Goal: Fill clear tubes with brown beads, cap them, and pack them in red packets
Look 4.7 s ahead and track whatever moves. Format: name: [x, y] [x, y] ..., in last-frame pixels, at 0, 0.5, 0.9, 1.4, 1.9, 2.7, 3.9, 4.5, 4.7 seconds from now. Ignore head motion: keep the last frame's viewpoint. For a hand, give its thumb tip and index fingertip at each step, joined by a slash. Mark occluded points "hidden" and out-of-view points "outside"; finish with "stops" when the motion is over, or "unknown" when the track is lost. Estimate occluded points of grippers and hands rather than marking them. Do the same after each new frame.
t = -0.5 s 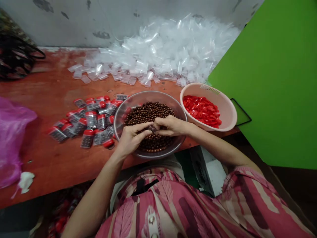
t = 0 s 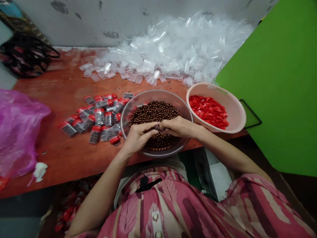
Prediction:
clear plastic tube: [159, 127] [153, 122] [155, 122] [153, 124] [152, 128] [151, 125] hidden hidden hidden
clear plastic tube: hidden hidden hidden hidden hidden hidden [149, 80] [147, 122] [148, 121]
left hand: [158, 131]/[161, 123] [155, 123]/[155, 118] [156, 124]/[156, 119] [154, 127]/[158, 120] [153, 130]/[158, 125] [150, 126]/[153, 118] [138, 119]/[140, 115] [132, 116]/[136, 111] [132, 116]/[136, 111]
right hand: [163, 132]/[162, 131] [206, 111]/[202, 112] [208, 109]/[204, 107] [159, 125]/[150, 118] [158, 129]/[149, 122] [153, 120]/[147, 122] [151, 83]/[153, 85] [152, 128]/[151, 129] [154, 134]/[144, 133]

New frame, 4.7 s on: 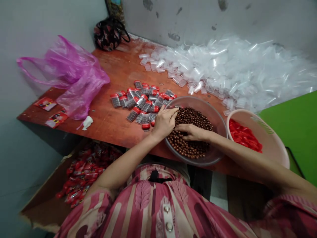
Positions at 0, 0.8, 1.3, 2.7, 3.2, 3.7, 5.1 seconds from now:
clear plastic tube: [181, 122] [199, 122] [192, 116] [193, 121] [194, 122] [197, 125] [192, 120]
red plastic cap: hidden hidden hidden hidden hidden [265, 149] [199, 119]
left hand: [176, 112]/[181, 110] [194, 126]/[199, 115] [197, 124]/[197, 119] [197, 126]/[194, 119] [199, 126]/[197, 119] [196, 128]/[197, 122] [193, 123]/[196, 116]
right hand: [182, 136]/[173, 131] [200, 129]/[195, 115] [193, 137]/[190, 136] [246, 133]/[240, 131] [245, 145]/[242, 147] [255, 142]/[257, 144] [206, 128]/[203, 110]

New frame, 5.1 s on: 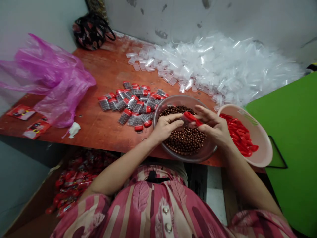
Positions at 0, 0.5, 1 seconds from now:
left hand: [185, 122]/[188, 114] [185, 126]/[190, 121] [180, 124]/[185, 120]
right hand: [197, 126]/[194, 109] [196, 120]/[186, 117] [189, 119]/[188, 118]

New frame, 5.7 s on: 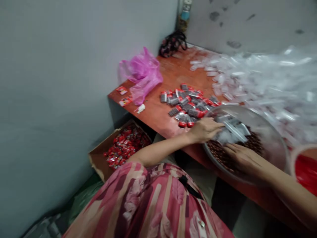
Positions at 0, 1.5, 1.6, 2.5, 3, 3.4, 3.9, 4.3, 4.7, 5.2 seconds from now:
clear plastic tube: hidden [256, 149] [247, 148] [245, 142] [242, 142] [243, 142] [244, 140] [230, 139] [246, 144] [239, 142]
left hand: [221, 131]/[224, 127] [249, 154]/[259, 148] [247, 151]/[255, 148] [235, 145]/[246, 136] [230, 144]/[244, 135] [229, 146]/[245, 136] [240, 144]/[244, 135] [233, 135]/[239, 127] [238, 145]/[248, 140] [242, 148]/[253, 140]
right hand: [229, 160]/[220, 155] [270, 159]/[265, 144] [259, 158]/[255, 143] [254, 147]/[259, 136] [247, 146]/[256, 134] [253, 144]/[258, 135] [253, 144]/[255, 137] [225, 153]/[219, 149] [254, 148]/[257, 142] [245, 147]/[240, 142]

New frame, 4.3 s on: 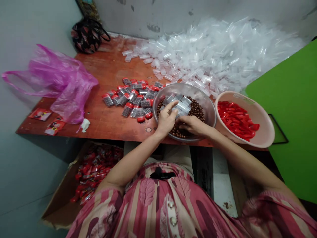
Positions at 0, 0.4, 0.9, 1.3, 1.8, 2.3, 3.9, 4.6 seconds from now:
clear plastic tube: [177, 115] [187, 114] [181, 114] [184, 112] [183, 113] [184, 114] [186, 114] [186, 117]
red plastic cap: hidden hidden hidden hidden hidden hidden [239, 115] [193, 117]
left hand: [177, 110]/[179, 102] [183, 117]/[187, 109] [185, 118]/[189, 108] [187, 119]/[189, 108] [186, 121]/[189, 107] [186, 120]/[189, 110] [190, 116]/[189, 112] [189, 114]/[191, 112]
right hand: [180, 127]/[175, 126] [191, 114]/[192, 108] [185, 116]/[181, 114] [193, 113]/[190, 110] [195, 114]/[191, 114] [189, 119]/[187, 120] [237, 117]/[236, 119] [191, 119]/[190, 113]

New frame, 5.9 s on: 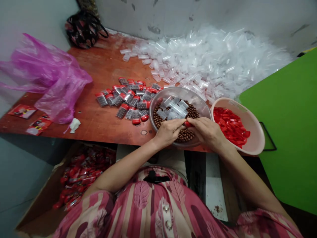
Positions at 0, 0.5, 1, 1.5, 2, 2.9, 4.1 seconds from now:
right hand: [189, 128]/[185, 121] [199, 120]/[195, 116] [203, 116]/[187, 114] [188, 119]/[181, 121] [185, 121]/[181, 118] [175, 131]/[171, 125] [200, 121]/[197, 119]

